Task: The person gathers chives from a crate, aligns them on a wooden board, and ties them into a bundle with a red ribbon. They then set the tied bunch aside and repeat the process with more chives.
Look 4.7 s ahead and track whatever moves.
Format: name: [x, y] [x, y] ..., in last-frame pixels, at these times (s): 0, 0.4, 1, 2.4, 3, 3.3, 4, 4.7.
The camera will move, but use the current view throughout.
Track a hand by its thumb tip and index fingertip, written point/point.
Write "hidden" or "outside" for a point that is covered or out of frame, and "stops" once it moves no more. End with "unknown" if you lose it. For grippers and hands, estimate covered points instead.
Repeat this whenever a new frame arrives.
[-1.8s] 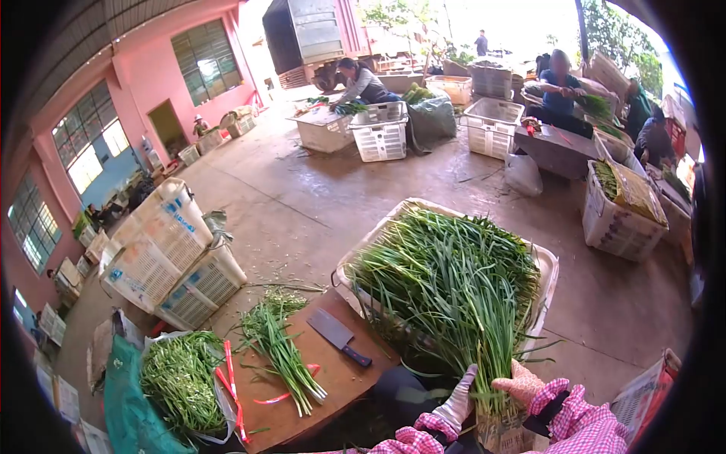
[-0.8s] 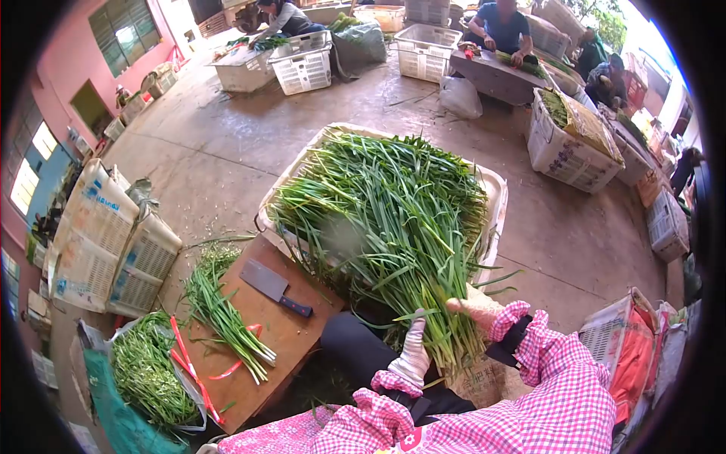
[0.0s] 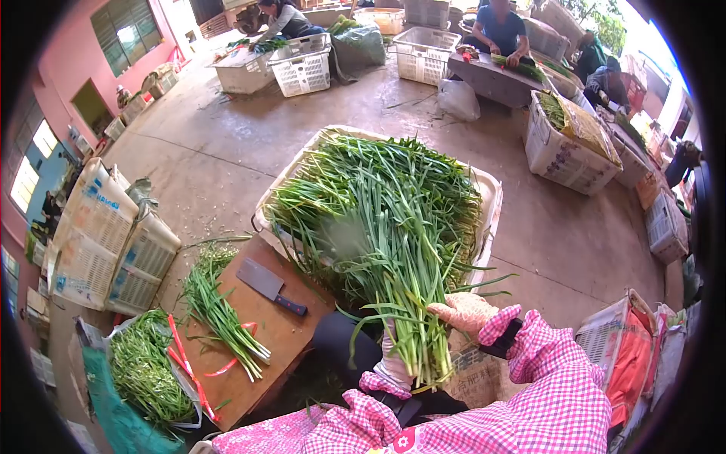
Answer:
large bunch of green chives: [406, 289] [410, 282] [414, 293] [431, 288] [433, 280] [446, 241] [161, 263] [191, 284]
left hand: [386, 314]/[423, 303] [383, 312]/[436, 306] [378, 316]/[420, 302] [450, 342]/[452, 336] [435, 306]/[427, 300] [446, 317]/[425, 284] [207, 332]/[193, 314] [233, 321]/[216, 304]
right hand: [434, 310]/[444, 305] [457, 242]/[458, 248] [490, 181]/[496, 179] [447, 315]/[438, 318] [441, 333]/[442, 310] [456, 329]/[447, 289] [208, 334]/[194, 297] [218, 330]/[208, 293]

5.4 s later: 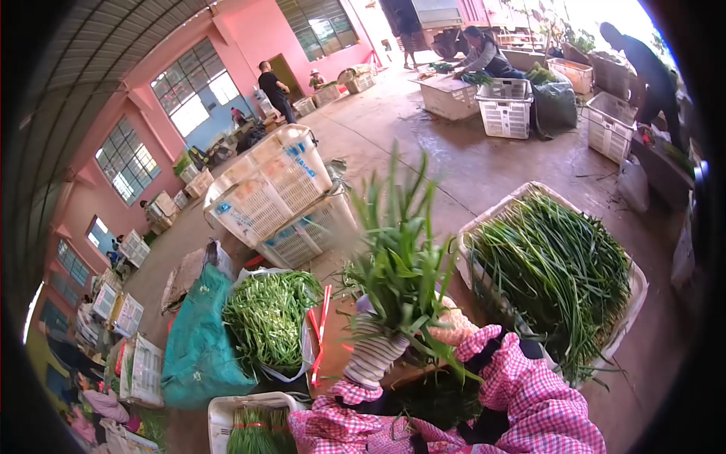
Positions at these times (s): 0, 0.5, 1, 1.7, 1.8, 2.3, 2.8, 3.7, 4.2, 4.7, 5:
large bunch of green chives: [403, 284] [322, 396] [305, 443] [285, 445] [290, 443] [259, 433] [267, 440] [253, 444] [264, 438] [275, 431] [266, 428]
left hand: [416, 326]/[408, 301] [361, 421]/[350, 388] [269, 435]/[284, 426] [225, 450]/[229, 445] [228, 445]/[234, 438] [184, 439]/[184, 419] [183, 439]/[191, 423] [168, 440]/[178, 427] unknown
right hand: [410, 329]/[404, 297] [357, 431]/[335, 403] [375, 435]/[367, 420] [398, 425]/[380, 411] [374, 444]/[351, 433] [427, 421]/[416, 400] [367, 426]/[359, 419] [425, 426]/[405, 396] unknown

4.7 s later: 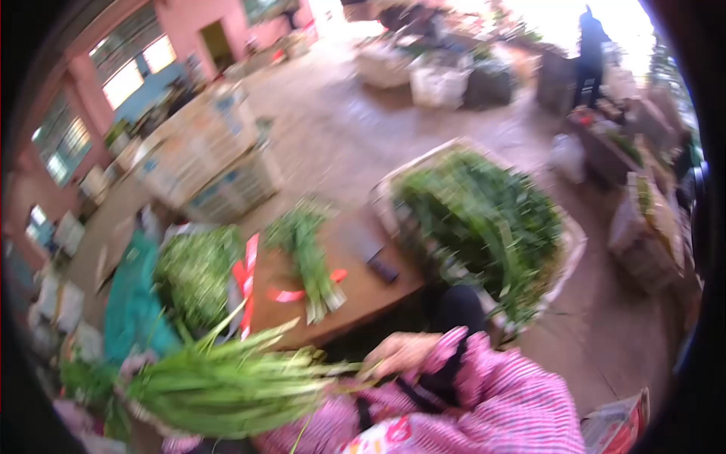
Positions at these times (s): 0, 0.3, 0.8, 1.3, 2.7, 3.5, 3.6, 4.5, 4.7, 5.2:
large bunch of green chives: [210, 388] [202, 389] [207, 409] outside [211, 376] [235, 369] [234, 370] [205, 372] [221, 377] [219, 367]
left hand: [116, 376]/[134, 364] [120, 392]/[122, 377] [126, 410]/[128, 398] [114, 435]/[134, 445] [117, 362]/[132, 354] [141, 353]/[157, 339] [143, 347]/[163, 340] [125, 369]/[131, 360] [125, 369]/[141, 359] [119, 360]/[129, 345]
right hand: [376, 375]/[365, 375] [413, 359]/[390, 332] [280, 293]/[258, 258] [337, 438]/[303, 440] [329, 375]/[316, 373] [331, 359]/[312, 347] [341, 367]/[321, 358] [394, 371]/[373, 340] [334, 355]/[321, 340] [396, 352]/[392, 344]

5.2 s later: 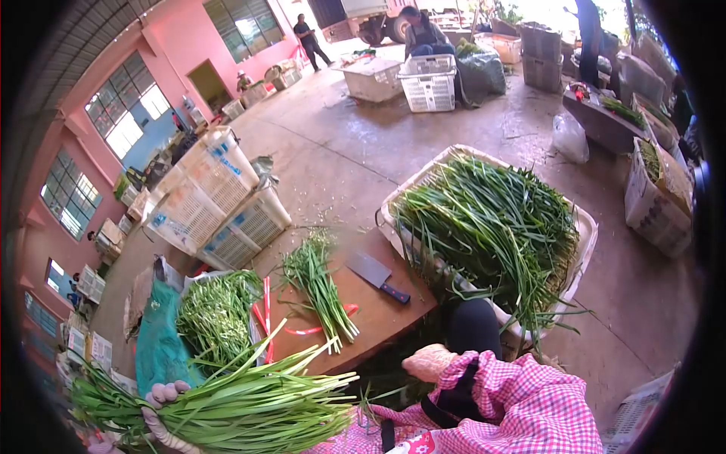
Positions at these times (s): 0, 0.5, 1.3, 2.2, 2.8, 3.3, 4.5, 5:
large bunch of green chives: [233, 409] [249, 357] [317, 254] [270, 432] [270, 434] [241, 422] [240, 415] [241, 413]
left hand: [145, 407]/[153, 395] [281, 353]/[281, 348] [352, 294]/[337, 268] [235, 424]/[243, 420] [196, 426]/[203, 423] [180, 434]/[187, 423] [173, 424]/[179, 416] [173, 416]/[179, 405]
right hand: [410, 376]/[407, 369] [321, 410]/[311, 349] [354, 294]/[348, 248] [346, 435]/[323, 425] [387, 409]/[385, 411] [449, 367]/[448, 367] [394, 408]/[403, 410] [442, 386]/[446, 387]

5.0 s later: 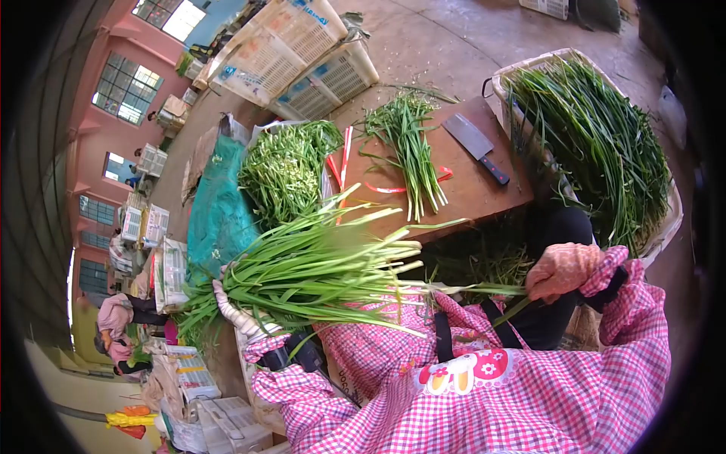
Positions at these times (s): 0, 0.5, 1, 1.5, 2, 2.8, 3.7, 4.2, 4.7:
large bunch of green chives: [295, 278] [276, 279] [278, 281] [276, 296] [313, 290] [288, 280] [294, 295] [283, 293] [286, 298]
left hand: [214, 282]/[223, 268] [202, 300]/[207, 285] [193, 303]/[199, 291] [180, 312]/[194, 302] [196, 298]/[211, 289] [193, 281]/[207, 275] [188, 299]/[207, 292] [190, 302]/[204, 296] [191, 303]/[208, 298]
right hand: [537, 297]/[536, 300] [442, 298]/[431, 268] [466, 302]/[476, 309] [462, 254]/[452, 249] [406, 274]/[375, 245] [505, 247]/[492, 262] [405, 236]/[388, 234] [475, 264]/[457, 242] [440, 282]/[440, 279]

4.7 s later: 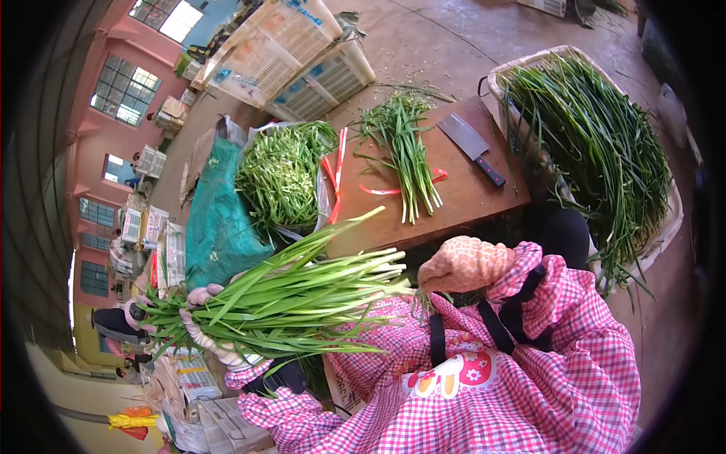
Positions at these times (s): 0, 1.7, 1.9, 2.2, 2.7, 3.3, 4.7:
left hand: [186, 309]/[201, 304] [201, 302]/[206, 293] [197, 307]/[200, 301] [188, 313]/[193, 303] [196, 307]/[202, 296] [198, 313]/[199, 297] [197, 313]/[208, 299]
right hand: [430, 289]/[431, 286] [428, 280]/[415, 268] [465, 275]/[477, 271] [461, 293]/[455, 282] [405, 304]/[401, 299] [485, 300]/[483, 293] [409, 289]/[413, 298]

